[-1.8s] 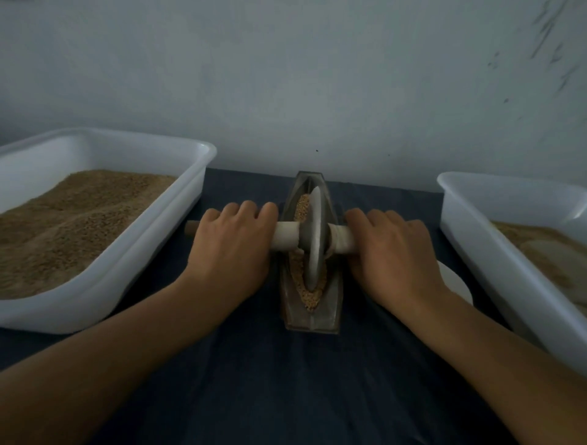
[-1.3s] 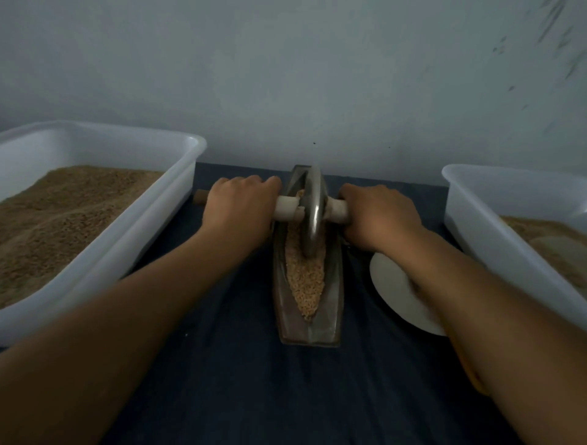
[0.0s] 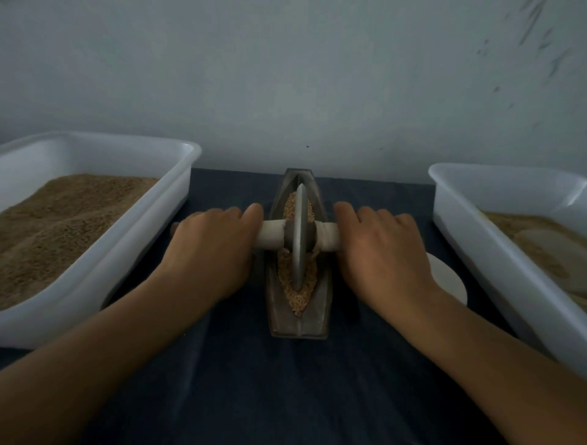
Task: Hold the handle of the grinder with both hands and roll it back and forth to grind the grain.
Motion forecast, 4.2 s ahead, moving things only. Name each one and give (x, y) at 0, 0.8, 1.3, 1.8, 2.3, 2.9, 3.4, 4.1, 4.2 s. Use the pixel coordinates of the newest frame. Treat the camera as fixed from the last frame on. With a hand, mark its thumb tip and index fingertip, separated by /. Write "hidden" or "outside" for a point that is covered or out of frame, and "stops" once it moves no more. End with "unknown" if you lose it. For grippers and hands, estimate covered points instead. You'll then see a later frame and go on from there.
metal grinding wheel with wooden handles: (300, 236) (297, 207) (304, 230) (307, 222) (303, 201) (306, 223) (303, 228) (300, 206) (299, 210)
left hand: (259, 251)/(253, 226) (262, 218)/(259, 199) (268, 245)/(264, 219) (268, 236)/(267, 210) (268, 212)/(268, 191) (266, 230)/(262, 208) (260, 233)/(254, 215) (261, 217)/(254, 199) (261, 226)/(252, 206)
right hand: (348, 240)/(347, 222) (336, 217)/(332, 202) (342, 238)/(343, 202) (334, 236)/(337, 213) (332, 211)/(333, 200) (336, 239)/(339, 212) (340, 242)/(341, 219) (332, 211)/(340, 201) (333, 216)/(340, 204)

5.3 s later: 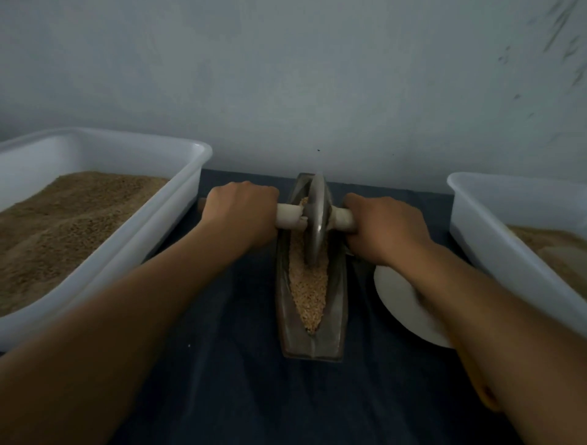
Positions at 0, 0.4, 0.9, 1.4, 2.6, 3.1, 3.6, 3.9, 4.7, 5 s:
metal grinding wheel with wooden handles: (316, 218) (316, 210) (315, 239) (317, 237) (318, 223) (322, 248) (318, 223) (319, 211) (329, 250) (320, 241)
left hand: (271, 224)/(268, 208) (272, 218)/(268, 203) (270, 249)/(262, 230) (267, 246)/(262, 228) (271, 226)/(266, 210) (267, 252)/(259, 231) (269, 231)/(264, 215) (274, 215)/(270, 201) (272, 250)/(270, 225) (261, 243)/(259, 224)
right hand: (341, 231)/(348, 215) (341, 221)/(346, 215) (350, 249)/(349, 219) (355, 249)/(354, 222) (344, 233)/(353, 229) (360, 262)/(366, 245) (345, 238)/(356, 230) (347, 234)/(355, 231) (355, 280)/(358, 248) (351, 255)/(358, 240)

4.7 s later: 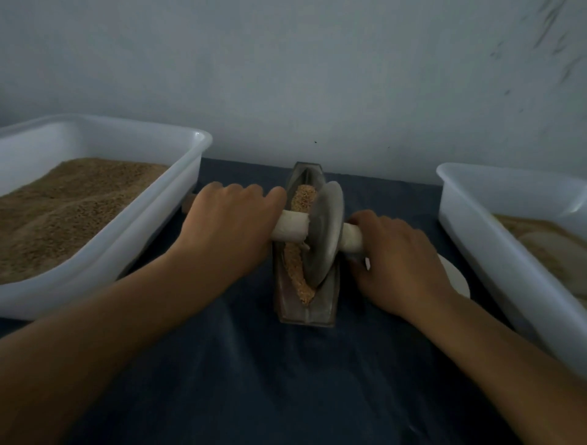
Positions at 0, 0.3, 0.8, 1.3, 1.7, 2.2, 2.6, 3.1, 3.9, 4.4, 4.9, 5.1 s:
metal grinding wheel with wooden handles: (323, 232) (315, 224) (315, 199) (315, 210) (320, 230) (314, 212) (312, 199) (313, 220) (313, 207) (314, 205) (316, 221) (315, 225)
left hand: (269, 232)/(268, 207) (260, 226)/(258, 207) (271, 201)/(270, 188) (272, 214)/(267, 196) (268, 227)/(262, 206) (267, 214)/(264, 198) (271, 197)/(269, 189) (269, 223)/(263, 206) (269, 209)/(266, 196) (270, 203)/(269, 192) (272, 225)/(265, 204) (272, 231)/(263, 211)
right hand: (347, 261)/(350, 231) (344, 238)/(351, 224) (336, 224)/(344, 220) (340, 222)/(347, 217) (345, 241)/(354, 233) (341, 224)/(350, 222) (339, 224)/(348, 221) (349, 235)/(361, 227) (340, 228)/(349, 223) (339, 235)/(350, 231) (347, 228)/(356, 225) (351, 231)/(358, 228)

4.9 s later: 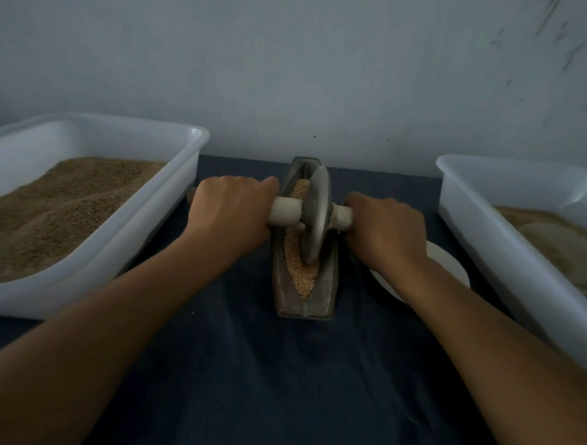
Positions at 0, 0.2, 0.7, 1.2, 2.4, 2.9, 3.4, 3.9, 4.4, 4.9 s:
metal grinding wheel with wooden handles: (315, 215) (313, 219) (312, 221) (311, 218) (310, 210) (303, 217) (312, 195) (310, 204) (309, 217) (311, 195)
left hand: (270, 220)/(263, 199) (270, 226)/(260, 206) (261, 222)/(251, 210) (264, 226)/(257, 209) (269, 221)/(261, 203) (263, 232)/(252, 219) (270, 202)/(267, 191) (269, 219)/(265, 201) (266, 235)/(260, 215) (267, 205)/(265, 191)
right hand: (346, 221)/(354, 219) (349, 224)/(356, 221) (360, 228)/(366, 227) (340, 225)/(346, 214) (340, 219)/(348, 215) (348, 220)/(353, 213) (337, 228)/(344, 218) (337, 217)/(344, 208) (349, 226)/(357, 218) (337, 211)/(347, 207)

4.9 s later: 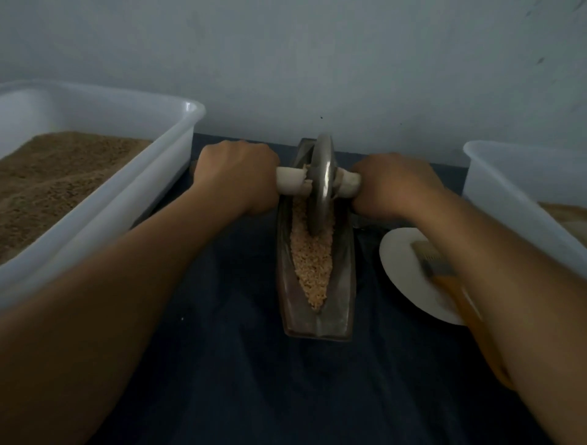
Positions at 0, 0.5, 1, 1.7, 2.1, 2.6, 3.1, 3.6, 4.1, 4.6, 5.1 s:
metal grinding wheel with wooden handles: (321, 183) (321, 180) (321, 203) (321, 185) (322, 178) (321, 202) (322, 207) (325, 185) (323, 178) (322, 189) (322, 207)
left hand: (270, 192)/(269, 176) (273, 188)/(267, 176) (269, 211)/(264, 193) (270, 191)/(267, 180) (273, 182)/(272, 173) (271, 206)/(267, 189) (268, 211)/(262, 195) (271, 188)/(268, 175) (274, 179)/(270, 169) (273, 195)/(269, 180) (273, 214)/(265, 193)
right hand: (350, 201)/(361, 197) (349, 199)/(360, 194) (369, 210)/(376, 208) (351, 204)/(358, 195) (347, 205)/(360, 199) (364, 210)/(369, 203) (362, 216)/(366, 197) (351, 207)/(359, 200) (347, 215)/(357, 208) (351, 206)/(360, 198) (368, 225)/(380, 221)

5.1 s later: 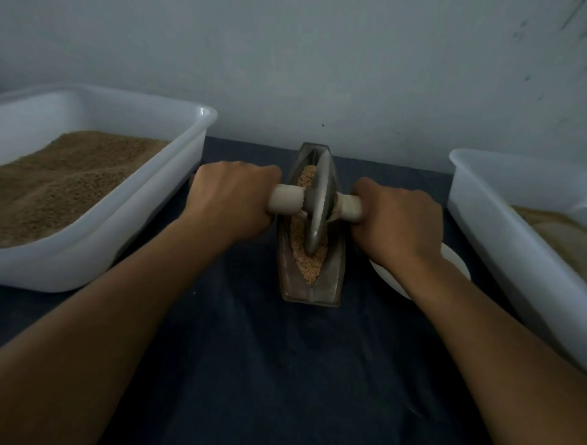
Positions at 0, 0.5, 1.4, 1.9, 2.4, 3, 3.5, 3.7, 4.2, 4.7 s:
metal grinding wheel with wooden handles: (319, 203) (325, 200) (319, 188) (321, 176) (320, 182) (316, 201) (318, 195) (319, 188) (319, 180) (320, 196)
left hand: (275, 207)/(269, 189) (269, 196)/(264, 185) (273, 194)/(270, 184) (285, 186)/(274, 174) (278, 186)/(274, 174) (268, 202)/(265, 192) (269, 199)/(267, 187) (270, 192)/(268, 182) (275, 185)/(273, 173) (272, 199)/(269, 184)
right hand: (360, 220)/(369, 216) (364, 214)/(377, 211) (346, 209)/(353, 202) (344, 210)/(355, 205) (342, 201)/(350, 199) (355, 215)/(364, 207) (349, 206)/(355, 199) (345, 204)/(354, 197) (341, 200)/(347, 196) (348, 211)/(359, 202)

